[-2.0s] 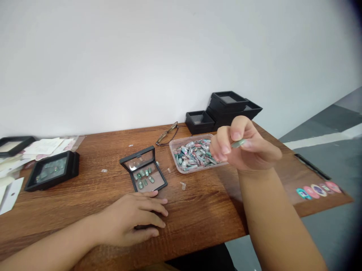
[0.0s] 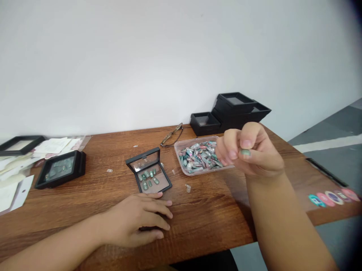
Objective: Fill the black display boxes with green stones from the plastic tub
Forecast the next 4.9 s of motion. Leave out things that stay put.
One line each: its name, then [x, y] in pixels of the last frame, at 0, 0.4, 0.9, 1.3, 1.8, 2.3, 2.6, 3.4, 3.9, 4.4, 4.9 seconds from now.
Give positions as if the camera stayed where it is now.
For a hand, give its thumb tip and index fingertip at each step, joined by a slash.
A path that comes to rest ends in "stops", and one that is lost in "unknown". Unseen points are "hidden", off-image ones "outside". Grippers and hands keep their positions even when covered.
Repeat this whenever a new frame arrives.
green oval stone: [245, 153] [239, 153] hidden hidden hidden [155, 180] [155, 180] hidden hidden hidden hidden
left hand: [161, 236]/[170, 232] [162, 237]/[170, 233] [163, 238]/[169, 234] [163, 237]/[169, 233] [162, 238]/[169, 233] [162, 238]/[168, 233] [162, 238]/[168, 233] [162, 238]/[169, 234] [132, 193]/[124, 192] [136, 170]/[110, 147] [139, 174]/[117, 152]
right hand: [241, 154]/[249, 151] [238, 155]/[244, 152] [165, 177]/[165, 181] [165, 179]/[167, 186] [164, 180]/[166, 184] [165, 172]/[162, 170] [167, 168]/[165, 167] [160, 173]/[160, 174] [162, 164]/[161, 162] [191, 144]/[193, 145] [196, 154]/[195, 152]

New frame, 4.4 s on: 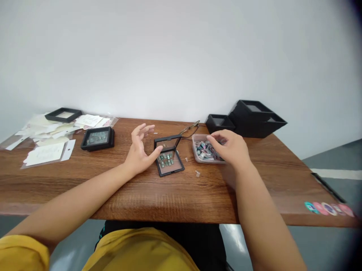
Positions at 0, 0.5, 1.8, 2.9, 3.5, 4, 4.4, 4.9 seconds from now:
green oval stone: hidden hidden hidden [259, 135] [267, 145] [253, 144] [246, 145] [200, 148]
left hand: [161, 148]/[147, 125] [163, 152]/[153, 129] [164, 156]/[162, 136] [164, 156]/[163, 137] [164, 156]/[161, 136] [163, 155]/[161, 137] [160, 147]/[162, 141] [162, 147]/[164, 145]
right hand: [208, 138]/[209, 139] [210, 147]/[209, 146] [230, 143]/[234, 146] [258, 137]/[257, 134] [264, 141]/[264, 145] [247, 145]/[254, 145] [247, 144]/[250, 144] [201, 152]/[202, 151]

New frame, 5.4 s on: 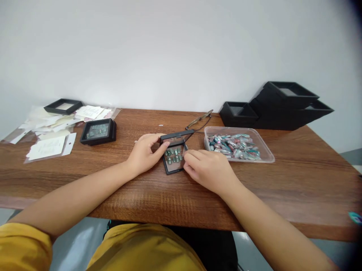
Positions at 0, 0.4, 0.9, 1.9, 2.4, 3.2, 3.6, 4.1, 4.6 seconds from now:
black hinged display box: [176, 153] [176, 153] [176, 153] [176, 153] [177, 153] [178, 154] [182, 160] [178, 154] [177, 152]
left hand: [168, 143]/[168, 142] [168, 143]/[169, 143] [168, 143]/[169, 143] [169, 144]/[169, 142] [168, 145]/[169, 143] [165, 145]/[171, 135] [168, 152]/[181, 147] [174, 179]/[184, 164] [176, 181]/[185, 160]
right hand: [188, 159]/[189, 164] [188, 157]/[189, 161] [187, 159]/[186, 158] [187, 160]/[183, 160] [186, 158]/[183, 155] [200, 145]/[205, 123] [197, 148]/[191, 138] [187, 165]/[187, 169] [182, 169]/[185, 168]

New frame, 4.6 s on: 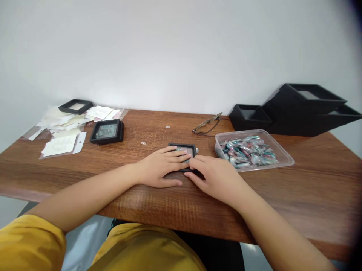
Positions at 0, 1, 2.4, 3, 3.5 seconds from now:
black hinged display box: [183, 155] [112, 112] [102, 126] stops
clear plastic tub of stones: [253, 150] [253, 150] [241, 150] [186, 144] [181, 146]
left hand: [182, 185]/[192, 163] [103, 125]/[118, 112] [184, 199]/[195, 188] [172, 177]/[178, 164] [172, 160]/[177, 158]
right hand: [189, 172]/[192, 172] [191, 163]/[188, 158] [249, 140]/[249, 143] [182, 139]/[189, 139] [199, 150]/[191, 144]

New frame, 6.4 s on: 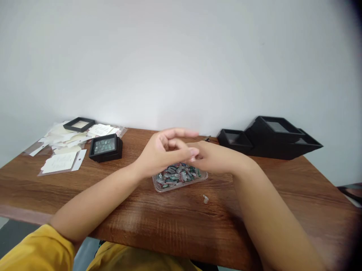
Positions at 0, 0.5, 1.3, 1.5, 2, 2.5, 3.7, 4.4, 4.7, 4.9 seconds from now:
left hand: [195, 152]/[195, 137] [163, 154]/[160, 144] [162, 154]/[159, 145] [152, 151]/[158, 144] [153, 169]/[156, 143] [153, 165]/[141, 136] [157, 158]/[165, 149] [172, 180]/[169, 181] [173, 182]/[169, 182] [172, 183]/[167, 183]

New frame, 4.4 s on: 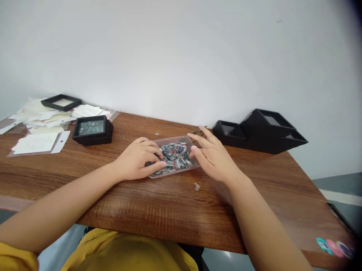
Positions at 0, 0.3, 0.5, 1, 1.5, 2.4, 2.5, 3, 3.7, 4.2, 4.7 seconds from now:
left hand: [165, 166]/[161, 168] [166, 169]/[162, 169] [164, 169]/[159, 169] [166, 171]/[161, 170] [164, 172]/[162, 172] [168, 166]/[163, 162] [167, 165]/[164, 162] [165, 164]/[162, 157] [161, 161]/[168, 162] [160, 160]/[168, 163] [161, 163]/[170, 167]
right hand: [191, 149]/[188, 158] [186, 156]/[185, 158] [187, 160]/[184, 161] [190, 151]/[186, 151] [197, 142]/[195, 141] [183, 160]/[181, 153] [184, 159]/[181, 156] [189, 152]/[187, 150] [191, 151]/[188, 151] [191, 151]/[187, 151] [188, 152]/[185, 150]

